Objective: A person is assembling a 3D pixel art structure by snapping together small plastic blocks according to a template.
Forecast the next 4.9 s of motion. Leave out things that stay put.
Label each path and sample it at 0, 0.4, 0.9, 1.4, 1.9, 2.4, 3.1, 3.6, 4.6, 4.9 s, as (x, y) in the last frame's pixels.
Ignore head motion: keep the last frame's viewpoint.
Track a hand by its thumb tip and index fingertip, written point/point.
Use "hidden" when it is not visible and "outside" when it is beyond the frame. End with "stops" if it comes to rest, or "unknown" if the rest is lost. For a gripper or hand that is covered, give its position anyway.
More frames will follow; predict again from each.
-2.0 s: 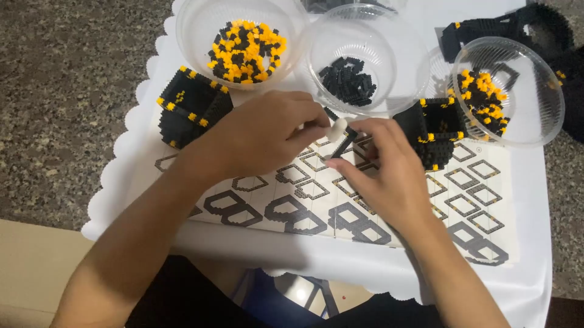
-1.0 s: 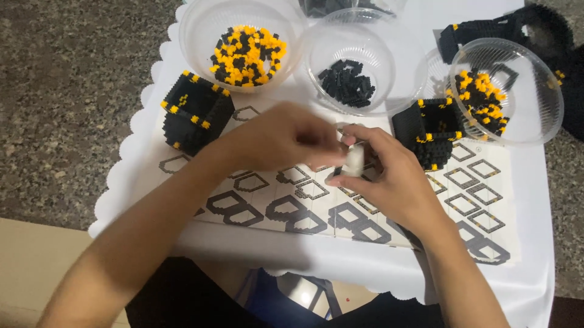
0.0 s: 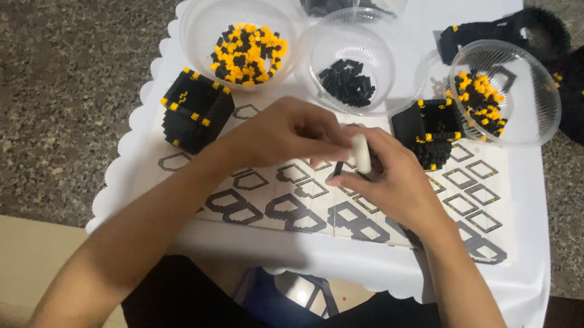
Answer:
small white plastic hammer: (360, 152) (338, 82) (342, 132) (333, 153) stops
black L-shaped block frame: (340, 164) (352, 143) (397, 137) (417, 106) (474, 70) (459, 73) (441, 81) (432, 82) (416, 89) (417, 89)
left hand: (345, 155)/(350, 154) (327, 93)/(327, 89) (334, 129)/(334, 124) (338, 140)/(335, 134) (335, 136)/(343, 104) (343, 146)/(356, 116) (337, 130)/(351, 117) (340, 139)/(357, 115) (334, 129)/(348, 123) (337, 100)/(344, 94)
right hand: (328, 182)/(340, 132) (352, 185)/(344, 133) (379, 176)/(380, 135) (388, 144)/(396, 146) (436, 109)/(440, 108) (423, 112)/(421, 98) (409, 115)/(409, 109) (401, 116)/(402, 108) (390, 121)/(396, 122) (396, 120)/(396, 122)

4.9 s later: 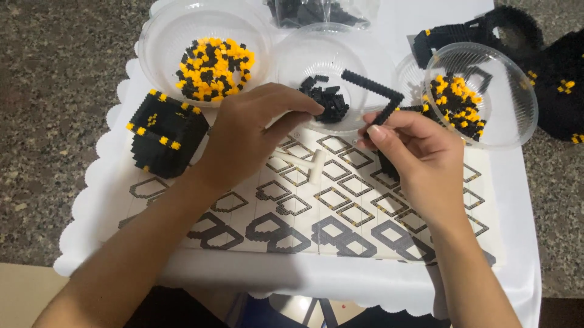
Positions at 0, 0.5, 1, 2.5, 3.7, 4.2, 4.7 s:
black L-shaped block frame: (393, 99) (387, 106) (378, 115) (375, 117) (369, 117) (361, 119) (360, 122)
small black brick: hidden (330, 130) (341, 138) (342, 152) (270, 110) (290, 123) (339, 148)
left hand: (312, 116)/(318, 109) (324, 130)/(333, 117) (332, 142)/(339, 130) (335, 152)/(341, 139) (263, 110)/(267, 107) (284, 119)/(293, 116) (333, 152)/(338, 145)
right hand: (374, 132)/(374, 134) (367, 143)/(365, 134) (364, 144)/(355, 141) (358, 148)/(362, 142) (360, 145)/(357, 139) (355, 150)/(351, 138) (350, 151)/(345, 142)

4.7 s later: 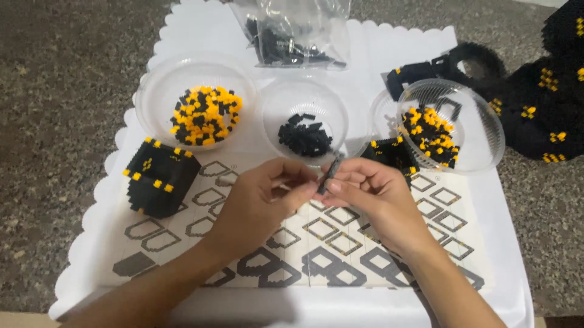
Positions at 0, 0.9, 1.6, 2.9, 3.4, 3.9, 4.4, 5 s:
black L-shaped block frame: (337, 159) (342, 153) (340, 153) (347, 156) (343, 150) (343, 151) (345, 148) (339, 149)

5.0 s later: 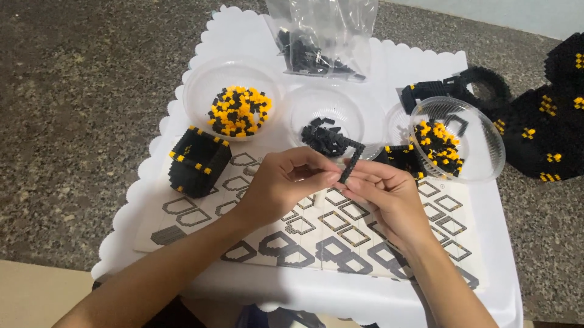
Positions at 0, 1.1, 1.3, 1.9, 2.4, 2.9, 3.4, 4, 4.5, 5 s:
small white plastic hammer: (318, 199) (318, 199) (318, 199) (318, 199) (318, 199) (318, 199) (302, 207) (328, 197) stops
black L-shaped block frame: (358, 149) (359, 143) (358, 144) (356, 147) (358, 146) (351, 177) (332, 192) (333, 190) (337, 191) (331, 187)
small black brick: (340, 179) (341, 171) (340, 173) (340, 175) (342, 175) (331, 196) (322, 214) (321, 210) (324, 214) (317, 209)
left hand: (333, 178)/(337, 171) (332, 171)/(336, 164) (331, 172)/(337, 166) (333, 173)/(336, 167) (337, 174)/(337, 167) (310, 200)/(313, 178) (287, 214)/(294, 204) (301, 215)/(308, 211) (298, 214)/(307, 214) (298, 206)/(312, 201)
right hand: (348, 183)/(344, 164) (350, 178)/(348, 160) (349, 180)/(347, 162) (349, 183)/(348, 164) (351, 181)/(350, 159) (356, 204)/(352, 179) (328, 212)/(324, 196) (350, 209)/(333, 197) (378, 206)/(354, 185) (364, 209)/(338, 198)

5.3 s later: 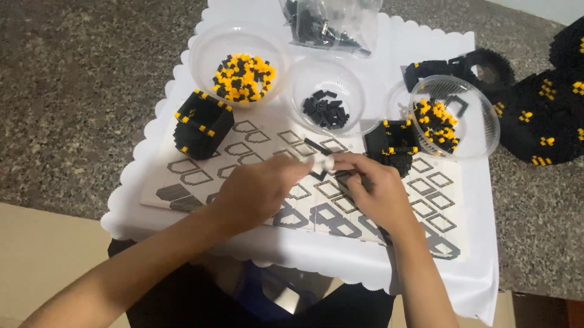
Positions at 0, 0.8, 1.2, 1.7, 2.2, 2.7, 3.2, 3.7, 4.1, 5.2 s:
small white plastic hammer: (323, 164) (316, 167) (317, 169) (325, 165) (292, 162) stops
black L-shaped block frame: (328, 154) (330, 154) (330, 155) (329, 152) (331, 154) (333, 151) (332, 157) (332, 159) (332, 154) (345, 145)
small black brick: (315, 175) hidden hidden hidden (315, 172) (319, 168) (319, 169) (318, 172) (318, 171) (327, 162)
small black brick: hidden hidden hidden hidden hidden hidden hidden hidden (321, 114) (261, 143)
left hand: (296, 173)/(302, 173) (292, 177)/(298, 181) (294, 180)/(300, 179) (303, 171)/(312, 169) (271, 163)/(272, 158) (328, 99)/(329, 101) (323, 130)/(328, 123) (321, 120)/(326, 116) (327, 114)/(326, 111) (266, 143)/(265, 143)
right hand: (357, 175)/(332, 163) (356, 175)/(333, 162) (355, 176)/(331, 163) (357, 176)/(332, 159) (354, 170)/(338, 153) (322, 177)/(328, 147) (320, 177)/(328, 149) (320, 179)/(324, 149) (321, 177)/(326, 151) (328, 171)/(335, 148)

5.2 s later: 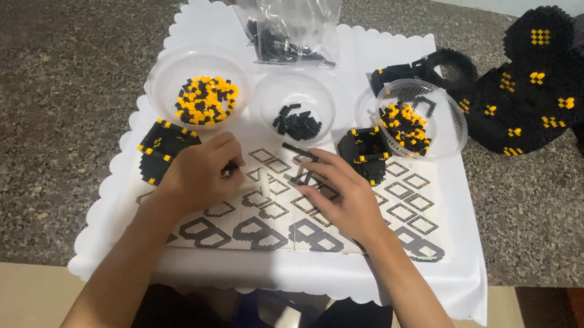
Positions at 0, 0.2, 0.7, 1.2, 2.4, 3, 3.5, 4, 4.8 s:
black L-shaped block frame: (312, 162) (314, 160) (314, 162) (334, 146) stops
small black brick: (297, 181) (298, 180) (301, 184) (316, 171) stops
small black brick: (230, 168) (227, 156) hidden hidden (300, 167) (300, 168) (301, 168) stops
left hand: (236, 167)/(234, 168) (240, 152)/(238, 153) (270, 170)/(278, 174) (268, 172)/(289, 167) (297, 173)/(305, 164) stops
right hand: (298, 191)/(303, 167) (300, 190)/(303, 167) (309, 190)/(308, 155) (327, 176)/(335, 147) (326, 171)/(328, 165) (326, 174)/(324, 166) stops

